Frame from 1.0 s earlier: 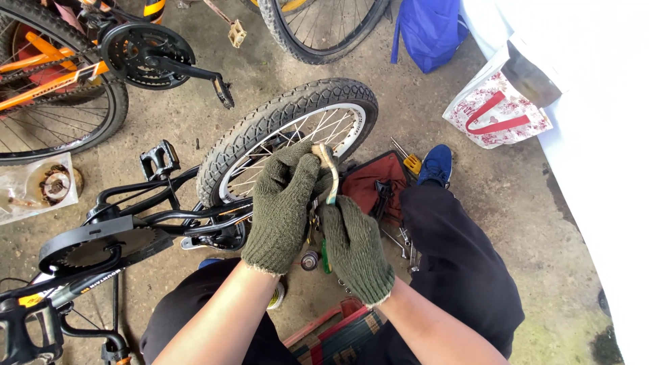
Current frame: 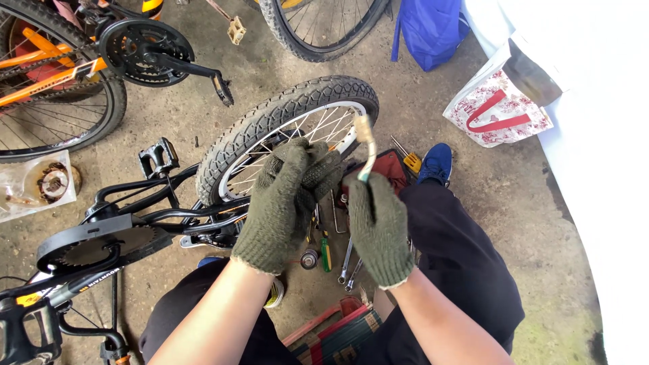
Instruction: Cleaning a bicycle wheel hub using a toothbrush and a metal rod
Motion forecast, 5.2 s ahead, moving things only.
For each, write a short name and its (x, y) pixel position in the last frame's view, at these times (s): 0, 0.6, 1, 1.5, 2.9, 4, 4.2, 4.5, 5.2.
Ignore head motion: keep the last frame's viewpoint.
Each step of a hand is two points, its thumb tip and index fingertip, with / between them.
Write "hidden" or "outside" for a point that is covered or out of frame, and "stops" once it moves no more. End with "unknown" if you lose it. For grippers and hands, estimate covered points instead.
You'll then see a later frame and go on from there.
worn toothbrush with green grip: (371, 158) (358, 165) (381, 142) (412, 162) (339, 177) (344, 160) (357, 151) (354, 155) (358, 163)
small dark metal hub part: hidden hidden hidden (316, 176) (309, 148) (322, 118) hidden hidden hidden
left hand: (305, 147)/(311, 140) (341, 167)/(341, 162) (338, 171)/(340, 165) (307, 171)/(331, 156) (313, 160)/(325, 164) (327, 128)/(328, 109) (342, 134)/(345, 113) (338, 132)/(345, 114) (343, 147)/(355, 134)
right hand: (348, 187)/(348, 180) (349, 178)/(355, 171) (355, 159)/(355, 165) (377, 168)/(361, 169) (342, 206)/(339, 191) (346, 196)/(345, 184) (354, 184)/(347, 181) (353, 190)/(347, 184) (352, 196)/(348, 196)

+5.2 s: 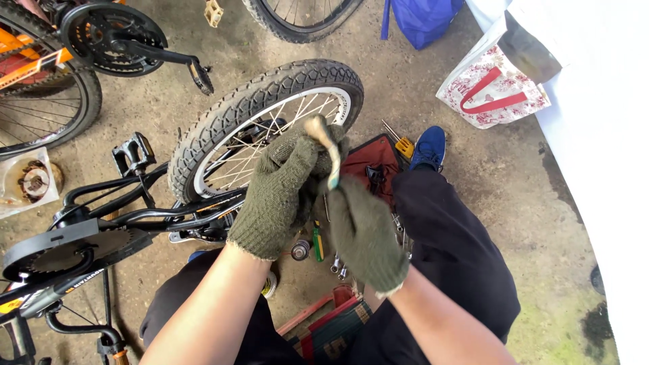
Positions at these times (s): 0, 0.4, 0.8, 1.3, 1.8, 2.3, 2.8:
worn toothbrush with green grip: (336, 162) (337, 160) (327, 177) (340, 162) (344, 162) (336, 177) (331, 166)
small dark metal hub part: hidden (311, 131) (307, 128) (316, 135) (325, 141) (315, 130) (305, 118)
left hand: (315, 147)/(330, 131) (313, 134)/(328, 125) (305, 131)/(319, 114) (318, 145)/(329, 122) (323, 145)/(339, 131) (319, 154)/(336, 131) (308, 133)/(320, 117)
right hand: (330, 198)/(326, 198) (324, 208)/(326, 202) (332, 199)/(324, 189) (338, 206)/(338, 195) (337, 203)/(338, 195) (334, 213)/(336, 206) (336, 196)/(328, 195)

